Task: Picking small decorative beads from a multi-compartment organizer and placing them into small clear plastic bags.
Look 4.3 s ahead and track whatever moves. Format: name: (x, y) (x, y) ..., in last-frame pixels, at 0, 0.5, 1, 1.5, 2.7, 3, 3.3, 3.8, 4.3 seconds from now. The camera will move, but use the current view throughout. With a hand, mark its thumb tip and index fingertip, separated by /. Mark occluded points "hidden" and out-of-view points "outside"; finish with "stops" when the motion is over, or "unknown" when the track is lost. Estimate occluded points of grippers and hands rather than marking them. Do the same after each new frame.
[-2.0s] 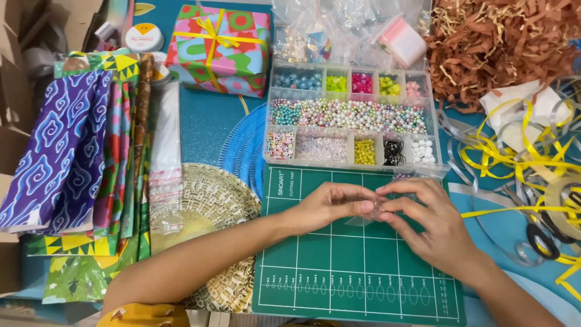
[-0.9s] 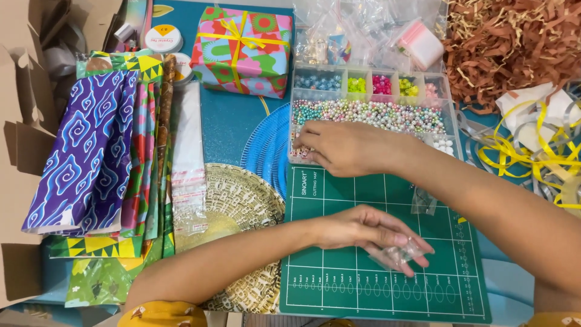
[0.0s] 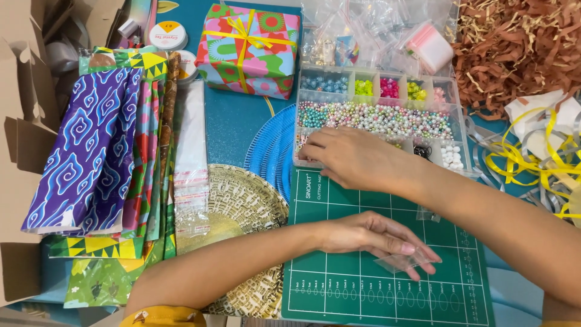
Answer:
small clear plastic zip bag: (402, 260) (402, 260) (402, 260) (403, 258) (403, 216) (404, 216) (403, 215) (405, 215) (408, 216)
pinch of white letter beads: hidden hidden hidden (310, 157) (427, 192) (422, 203) (420, 204) (430, 201) (432, 203)
left hand: (407, 251)/(435, 257) (408, 251)/(434, 257) (409, 251)/(434, 257) (410, 249)/(436, 255) (407, 203)/(427, 204) (409, 204)/(426, 205) (405, 203)/(422, 204) (408, 203)/(425, 203) (409, 206)/(426, 205)
right hand: (326, 177)/(303, 157) (318, 178)/(305, 158) (316, 174)/(311, 164) (313, 171)/(306, 163) (427, 192)/(420, 183) (435, 200)/(419, 193) (442, 198)/(420, 194) (431, 201)/(424, 187) (431, 205)/(428, 193)

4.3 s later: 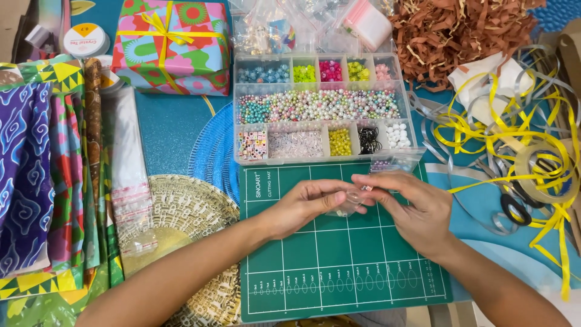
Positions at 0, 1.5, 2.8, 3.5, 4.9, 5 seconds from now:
small clear plastic zip bag: (349, 203) (346, 203) (340, 210) stops
left hand: (347, 193)/(366, 189) (348, 195)/(367, 187) (337, 192)/(363, 190) stops
right hand: (367, 190)/(361, 178) (365, 196)/(349, 174) (272, 173)/(248, 154) (265, 173)/(249, 157) (241, 168)/(252, 160) (269, 182)/(256, 160)

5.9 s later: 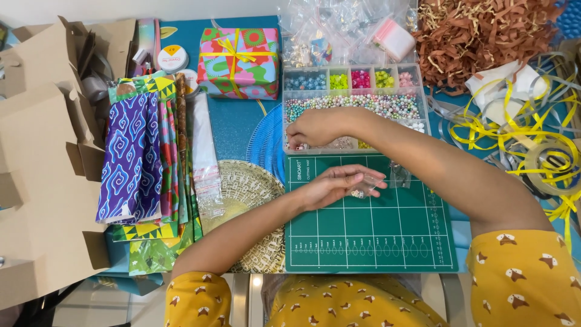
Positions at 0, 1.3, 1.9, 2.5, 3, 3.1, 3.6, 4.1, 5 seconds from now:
pinch of white letter beads: hidden (294, 144) (361, 140) (368, 166) (375, 160) (372, 162) (378, 158) (372, 166) (368, 165)
left hand: (362, 175)/(383, 175) (361, 172)/(383, 172) (358, 166)/(378, 166) (361, 168)/(374, 167) (359, 168)/(375, 168) (358, 169)/(374, 168) (361, 169)/(378, 167) (361, 172)/(374, 169) (359, 171)/(372, 168)
right hand: (293, 146)/(295, 150) (297, 151)/(291, 149) (360, 143)/(356, 135) (377, 165)/(368, 160) (379, 161)/(372, 156) (377, 162)/(370, 157) (377, 160)/(372, 151) (374, 164)/(368, 153) (374, 165)/(368, 160)

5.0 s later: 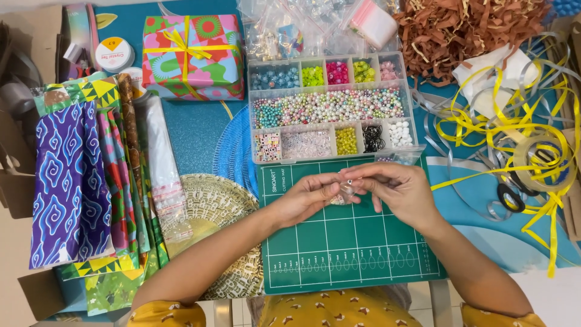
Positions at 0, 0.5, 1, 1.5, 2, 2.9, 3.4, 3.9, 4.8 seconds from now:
small clear plastic zip bag: (341, 193) (342, 194) (342, 194) (342, 194) (335, 190) (338, 181) (333, 227) stops
left hand: (340, 185)/(354, 180) (339, 185)/(356, 177) (342, 184)/(359, 179) (345, 188)/(360, 179) (332, 178)/(354, 177) (334, 174)/(353, 169) (335, 223)/(357, 223) (335, 224)/(358, 226) (333, 220)/(357, 220)
right hand: (355, 182)/(349, 176) (355, 179)/(348, 172) (357, 177)/(348, 167) (348, 178)/(338, 168) (364, 172)/(343, 165) (355, 179)/(351, 175) (286, 167)/(282, 147) (272, 171)/(260, 152) (276, 166)/(268, 153)

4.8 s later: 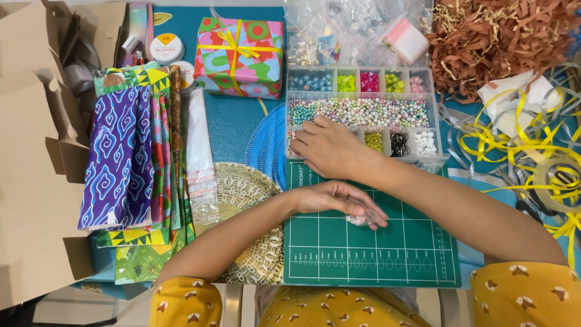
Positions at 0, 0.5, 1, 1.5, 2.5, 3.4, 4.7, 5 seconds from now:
small clear plastic zip bag: (362, 216) (361, 215) (361, 215) (361, 215) (362, 215) (365, 196) (366, 183) (366, 183)
pinch of white letter beads: hidden hidden hidden hidden hidden (307, 153) (373, 172) (375, 171)
left hand: (364, 212)/(386, 215) (364, 211)/(386, 214) (364, 211)/(385, 214) (365, 211)/(386, 212) (365, 210)/(385, 213) (363, 190)/(384, 188) (362, 175)/(379, 171) (362, 175)/(378, 172)
right hand: (305, 162)/(301, 149) (304, 161)/(299, 151) (288, 160)/(300, 150) (312, 164)/(300, 151) (297, 151)/(305, 151) (307, 157)/(309, 151) (380, 173)/(373, 166) (380, 174)/(374, 164)

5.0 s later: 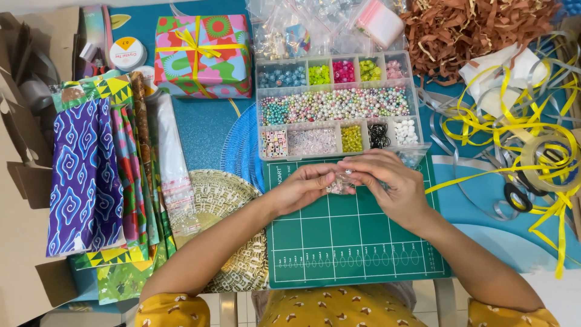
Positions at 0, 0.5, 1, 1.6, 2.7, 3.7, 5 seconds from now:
small clear plastic zip bag: (340, 183) (341, 184) (342, 183) (388, 190) (413, 180) stops
left hand: (337, 175)/(354, 169) (338, 176)/(354, 170) (338, 177)/(354, 170) (322, 152)/(360, 157) (335, 162)/(359, 161) (338, 169)/(361, 169) (376, 82)/(383, 78)
right hand: (353, 174)/(345, 164) (348, 173)/(340, 152) (349, 175)/(330, 158) (382, 187)/(386, 181) (420, 189)/(429, 181) (466, 123)/(466, 131) (476, 122)/(468, 126)

